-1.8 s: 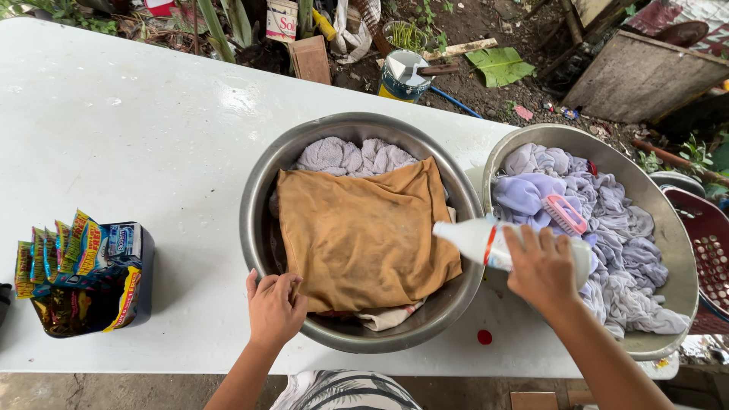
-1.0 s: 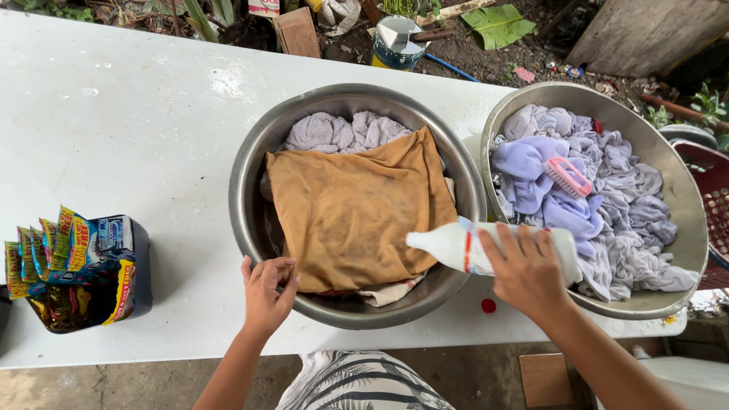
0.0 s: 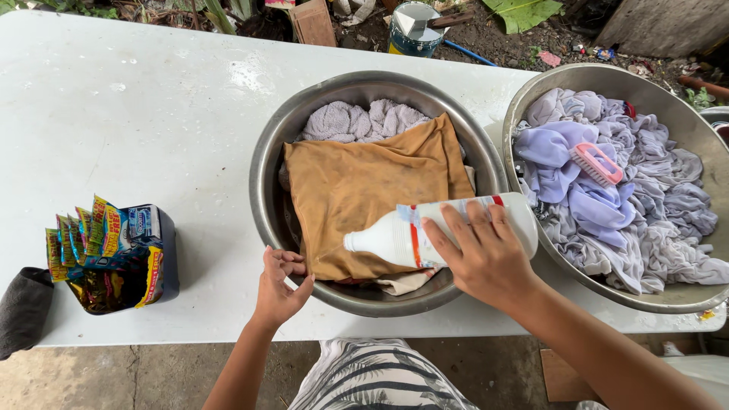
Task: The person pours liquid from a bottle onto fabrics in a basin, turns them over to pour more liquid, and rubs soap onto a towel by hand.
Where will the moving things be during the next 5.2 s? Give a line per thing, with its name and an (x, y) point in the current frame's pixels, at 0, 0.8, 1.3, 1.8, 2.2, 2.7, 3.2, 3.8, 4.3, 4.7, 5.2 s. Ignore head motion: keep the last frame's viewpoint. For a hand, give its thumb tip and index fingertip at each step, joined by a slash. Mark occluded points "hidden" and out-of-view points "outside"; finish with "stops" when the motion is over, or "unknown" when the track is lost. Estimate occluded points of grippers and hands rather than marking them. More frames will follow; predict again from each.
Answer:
white plastic bleach bottle: (444, 233) (485, 213) (525, 222) (554, 235) (572, 238) (609, 224) (621, 201) (531, 245) (527, 257) stops
mustard-brown cloth: (374, 196) (374, 196) (374, 196) (374, 196) (374, 196) (374, 196) (374, 196) (374, 196) (374, 196) (374, 196) (383, 169)
left hand: (310, 275)/(276, 241) (310, 276)/(294, 264) (310, 271)/(300, 262) (310, 269)/(303, 263) (310, 269)/(303, 263) (310, 269)/(304, 264) (309, 267)/(303, 264) (310, 268)/(304, 264) (315, 265)/(314, 262) (316, 264)/(313, 256) (220, 133)/(213, 135)
right hand: (457, 245)/(431, 216) (495, 225)/(476, 193) (531, 235)/(513, 204) (561, 248)/(539, 217) (578, 250)/(557, 218) (605, 242)/(592, 203) (611, 222)/(600, 179) (522, 270)/(561, 236) (504, 270)/(551, 264) (473, 241)/(470, 235) (565, 121)/(561, 119)

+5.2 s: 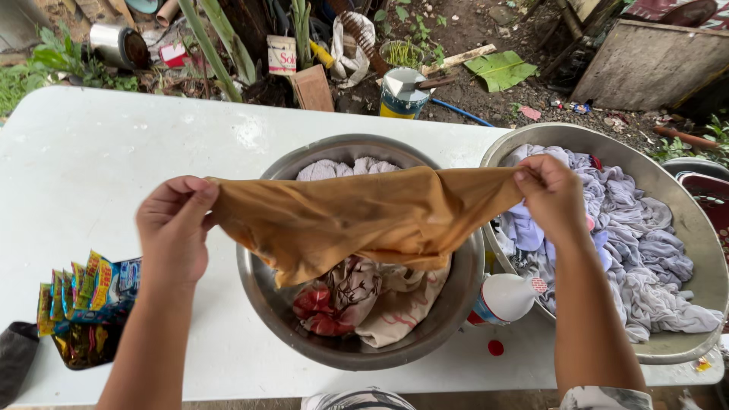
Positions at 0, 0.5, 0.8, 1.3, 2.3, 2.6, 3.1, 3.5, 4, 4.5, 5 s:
white plastic bleach bottle: (505, 300) (505, 300) (505, 300) (510, 300) (401, 229) (361, 208) (363, 192) (373, 198) (384, 196) (398, 194) (419, 187)
mustard-brown cloth: (359, 216) (363, 228) (364, 233) (359, 235) (351, 237) (348, 241) (349, 240) (350, 240) stops
left hand: (207, 189)/(201, 191) (279, 200)/(257, 166) (305, 297)/(299, 272) (305, 305)/(308, 305) (313, 312)/(314, 311) (315, 310)/(315, 312) stops
right hand: (520, 173)/(517, 171) (468, 201)/(491, 173) (486, 327)/(531, 333) (480, 303)/(506, 296) (429, 244)/(417, 206) (394, 218)/(366, 186) (394, 199)/(372, 173) (401, 205)/(380, 178) (410, 210)/(387, 179) (422, 204)/(400, 173) (441, 199)/(421, 167)

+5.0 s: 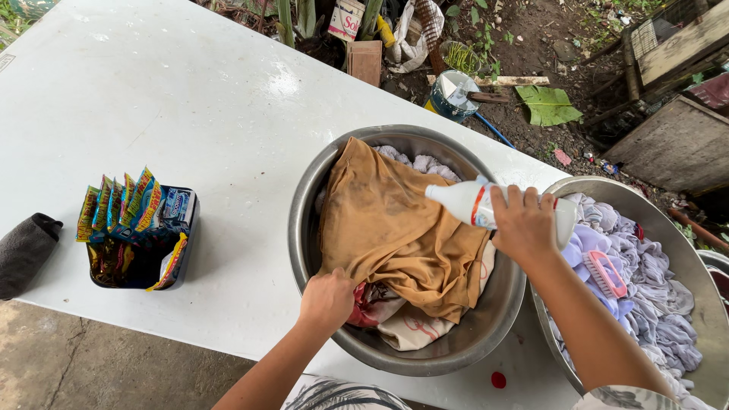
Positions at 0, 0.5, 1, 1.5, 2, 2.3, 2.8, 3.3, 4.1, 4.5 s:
white plastic bleach bottle: (500, 208) (503, 221) (515, 222) (514, 191) (549, 205) (538, 231) (532, 243) (505, 245) (480, 248) (467, 234)
left hand: (344, 292)/(344, 296) (342, 292)/(343, 296) (343, 292)/(342, 297) (341, 293)/(341, 297) (342, 293)/(342, 298) (342, 292)/(342, 298) (340, 285)/(342, 283) (341, 232)/(329, 223) (395, 275)/(415, 213) (431, 273)/(434, 204)
right hand: (505, 224)/(498, 187) (508, 238)/(499, 199) (518, 240)/(512, 199) (507, 217)/(511, 172) (533, 227)/(544, 179) (534, 256)/(530, 210) (530, 257)/(519, 218) (495, 252)/(486, 226) (464, 261)/(456, 234) (459, 278)/(469, 253)

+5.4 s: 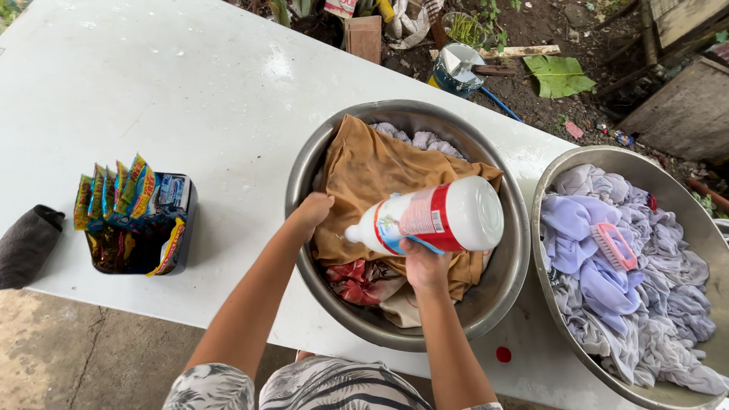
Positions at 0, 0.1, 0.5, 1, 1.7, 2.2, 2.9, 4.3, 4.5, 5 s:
white plastic bleach bottle: (427, 219) (423, 220) (451, 234) (505, 248) (452, 217) (472, 214) (573, 244) (592, 205) (594, 212) (563, 283)
left hand: (334, 199)/(336, 207) (335, 197)/(336, 211) (337, 195)/(335, 213) (332, 203)/(330, 194) (321, 148)/(325, 149) (319, 153)/(320, 153) (298, 141)/(305, 140) (403, 307)/(408, 306) (405, 310)/(409, 312) (391, 307)/(395, 299)
right hand: (404, 244)/(428, 209) (400, 246)/(424, 210) (421, 259)/(447, 224) (475, 266)/(510, 237) (421, 243)/(450, 208) (436, 238)/(471, 202) (525, 242)/(585, 231) (541, 205)/(604, 199) (542, 207)/(602, 202) (594, 306)/(559, 273)

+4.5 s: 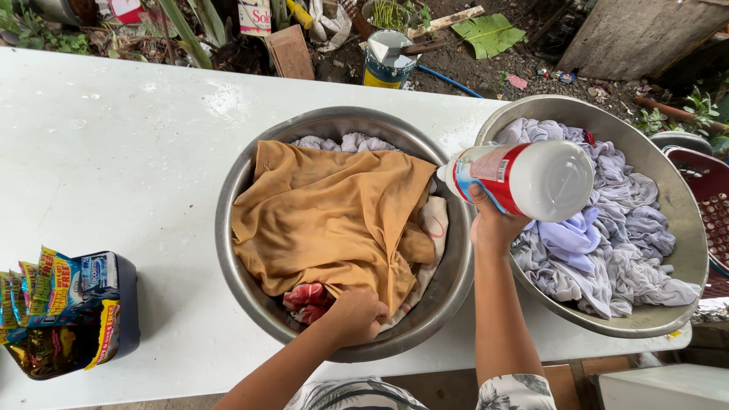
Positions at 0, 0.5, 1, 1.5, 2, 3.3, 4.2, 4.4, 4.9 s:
white plastic bleach bottle: (518, 180) (518, 251) (500, 296) stops
mustard-brown cloth: (333, 222) (330, 223) (335, 217) (299, 156) (278, 251) (289, 250) (297, 250) (293, 244) (293, 263)
pale lilac-grey towel: (345, 143) (345, 143) (345, 143) (345, 143) (345, 143) (345, 143) (345, 143) (345, 143) (354, 178)
left hand: (375, 322)/(380, 322) (360, 323)/(363, 314) (341, 240)/(343, 233) (197, 16)/(200, 21) (294, 210)/(283, 222) (313, 272)/(306, 266) (357, 308)/(334, 261) (354, 304)/(340, 256) (342, 214)/(345, 202)
right hand: (472, 188)/(525, 168) (551, 267)/(516, 242) (502, 301)/(489, 284) (364, 245)/(397, 203) (316, 251)/(325, 203) (328, 257)/(326, 234) (362, 292)/(349, 253) (379, 278)/(353, 247) (393, 209)/(398, 207)

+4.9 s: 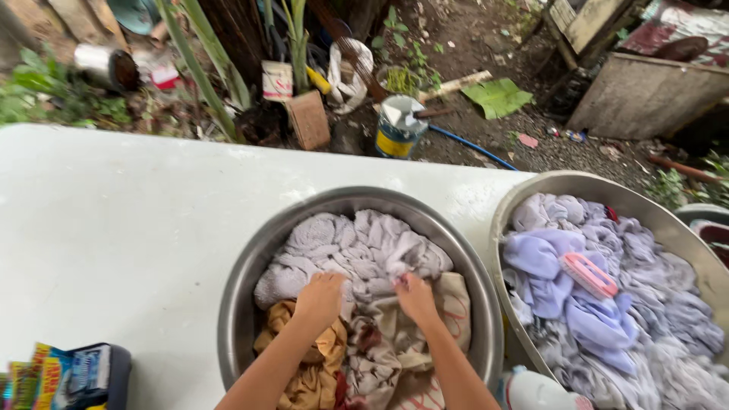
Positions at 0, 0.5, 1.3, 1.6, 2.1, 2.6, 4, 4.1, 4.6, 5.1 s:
white plastic bleach bottle: (538, 394) (538, 394) (527, 391) (481, 337) (416, 265) (398, 247) (509, 343) (514, 350) (499, 355) (506, 365)
pale lilac-grey towel: (353, 253) (336, 260) stops
left hand: (340, 294)/(343, 279) (336, 313)/(340, 305) (313, 341)/(313, 326) (318, 325)/(316, 315) (322, 330)/(319, 317) (324, 328)/(319, 319) (381, 298)/(378, 271) (376, 296)/(371, 283) (455, 378)/(455, 371) outside/(507, 375)
right hand: (395, 282)/(402, 278) (475, 361)/(487, 353) (492, 384)/(529, 370) (489, 363)/(521, 321) (427, 276)/(411, 245) (412, 256)/(387, 227) (491, 364)/(541, 344) (493, 370)/(537, 353) outside/(530, 394) (516, 394)/(558, 365)

